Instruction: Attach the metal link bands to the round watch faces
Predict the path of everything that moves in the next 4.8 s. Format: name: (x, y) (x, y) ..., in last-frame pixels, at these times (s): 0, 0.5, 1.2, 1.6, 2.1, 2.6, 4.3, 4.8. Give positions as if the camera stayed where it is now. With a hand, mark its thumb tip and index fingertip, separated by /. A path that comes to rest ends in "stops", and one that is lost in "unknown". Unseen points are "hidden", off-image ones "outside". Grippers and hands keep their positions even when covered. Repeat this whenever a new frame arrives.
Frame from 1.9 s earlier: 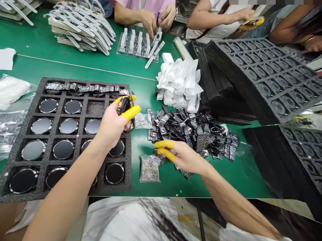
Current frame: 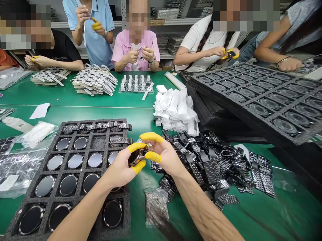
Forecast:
round watch with black link band: (137, 155) (135, 158) (136, 154) (137, 154) (134, 156) (133, 149) (106, 143) (102, 132)
left hand: (145, 162)/(149, 149) (150, 163)/(145, 153) (125, 155)/(144, 145) (126, 152)/(143, 143) (137, 157)/(145, 149) (132, 147)/(131, 130) (103, 147)/(106, 140) (172, 192)/(169, 192)
right hand: (146, 156)/(143, 140) (145, 156)/(142, 150) (136, 158)/(136, 166) (142, 151)/(137, 160) (139, 153)/(141, 162) (128, 162)/(131, 143) unknown

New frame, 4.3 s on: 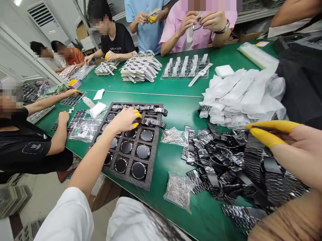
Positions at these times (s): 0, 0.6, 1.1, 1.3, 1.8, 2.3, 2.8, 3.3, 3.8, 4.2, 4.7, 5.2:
round watch with black link band: (141, 121) (138, 111) stops
black metal link band: hidden (197, 157) (181, 128) (173, 128) (175, 123) (183, 121) (187, 128) (187, 119) (189, 118) (191, 120) (185, 125) (185, 129)
left hand: (138, 124)/(141, 119) (195, 167)/(193, 168) (188, 128)/(189, 128) (183, 124)/(185, 124) (178, 109)/(190, 118) (201, 124)/(186, 126) (188, 129)/(187, 131) (188, 118)/(187, 123) (186, 119)/(190, 119) (193, 121)/(192, 124) (191, 121)/(184, 128) (182, 111)/(191, 129)

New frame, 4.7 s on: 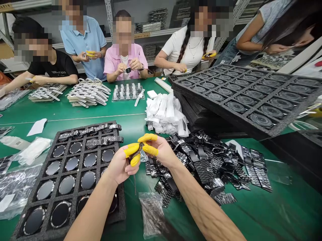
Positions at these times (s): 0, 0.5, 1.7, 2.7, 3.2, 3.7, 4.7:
black metal link band: (137, 152) (138, 156) (141, 162) (135, 155) (138, 160) (139, 161) (133, 145)
round black watch face: (108, 155) (108, 155) (120, 143) (130, 151) (130, 152) (131, 152) (130, 148)
left hand: (140, 147)/(138, 153) (131, 140)/(143, 154) (127, 142)/(122, 141) (124, 157)/(139, 144) (134, 156)/(143, 145) (135, 155)/(142, 146) (140, 148)/(133, 143)
right hand: (143, 147)/(139, 141) (145, 154)/(142, 150) (136, 148)/(133, 155) (129, 158)/(135, 165) (135, 150)/(137, 157) (134, 151)/(136, 157) (145, 151)/(147, 148)

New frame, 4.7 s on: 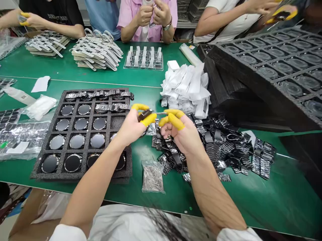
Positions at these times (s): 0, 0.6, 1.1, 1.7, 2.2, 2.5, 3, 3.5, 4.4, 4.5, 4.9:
black metal link band: (148, 112) (143, 103) (155, 116) (154, 112) (142, 135) (142, 136) (141, 137) (142, 138) (141, 136) (141, 136) (147, 121)
round black watch face: (144, 116) (136, 110) (147, 120) (144, 118) (145, 121) (146, 120) (145, 121) (147, 124) (145, 120) (145, 120) (142, 118)
left hand: (157, 116)/(148, 111) (149, 112)/(146, 101) (155, 124)/(157, 111) (156, 121)/(156, 110) (163, 125)/(159, 119) (161, 124)/(159, 121) (160, 125)/(159, 120) (161, 130)/(158, 121) (163, 122)/(156, 120) (162, 121)/(155, 121) (144, 117)/(153, 107)
right hand: (162, 120)/(162, 119) (158, 159)/(152, 160) (173, 113)/(172, 116) (162, 114)/(161, 114) (163, 112)/(154, 113) (165, 115)/(154, 114) (163, 110)/(153, 116) (162, 106)/(156, 120) (158, 116)/(152, 113) (159, 114)/(154, 113) (164, 117)/(152, 125)

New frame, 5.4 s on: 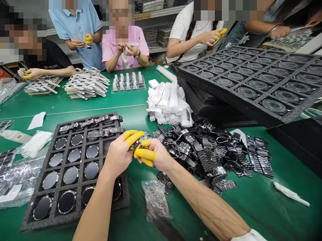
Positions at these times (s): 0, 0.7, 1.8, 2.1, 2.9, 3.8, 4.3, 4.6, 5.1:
black metal link band: (138, 147) (137, 145) (138, 156) (139, 140) (116, 131) (111, 147) (112, 146) stops
round black watch face: (134, 145) (133, 144) (134, 150) (129, 141) (107, 134) hidden hidden hidden (111, 148)
black metal link band: hidden hidden hidden hidden hidden hidden (158, 140) (161, 134) (144, 147)
left hand: (128, 147)/(143, 134) (126, 148)/(141, 133) (135, 138)/(139, 137) (127, 137)/(125, 128) (100, 134)/(99, 126) (127, 140)/(129, 132) (133, 145)/(136, 137) (135, 145)/(137, 135) (146, 150)/(149, 155)
right hand: (134, 154)/(139, 159) (135, 149)/(139, 156) (139, 142)/(138, 150) (136, 140)/(140, 141) (123, 148)/(115, 152) (160, 146)/(158, 139) (163, 145)/(155, 144) (163, 130)/(163, 130) (152, 154)/(152, 154)

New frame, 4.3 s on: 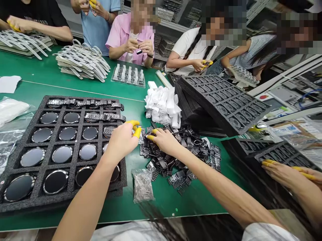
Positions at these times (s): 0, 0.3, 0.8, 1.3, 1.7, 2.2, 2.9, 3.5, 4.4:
black metal link band: (152, 134) (160, 127) (152, 133) (141, 125) (143, 130) (149, 128) (147, 130) (158, 132) (156, 138)
round black watch face: (90, 133) (90, 133) (90, 133) (90, 133) (90, 133) (90, 133) (90, 133) (103, 125) (131, 109)
left hand: (136, 131)/(139, 125) (139, 132)/(141, 124) (160, 134)/(158, 140) (149, 123)/(146, 125) (155, 130)/(144, 127) (150, 126)/(150, 128) (154, 125)/(149, 128) (109, 132)/(108, 127) (138, 111)/(128, 108)
right hand: (156, 139)/(149, 137) (163, 124)/(162, 124) (156, 141)/(155, 142) (144, 177)/(144, 178) (146, 174)/(146, 177) (157, 124)/(156, 123) (157, 119)/(153, 125) (173, 125)/(164, 125) (160, 122)/(149, 129)

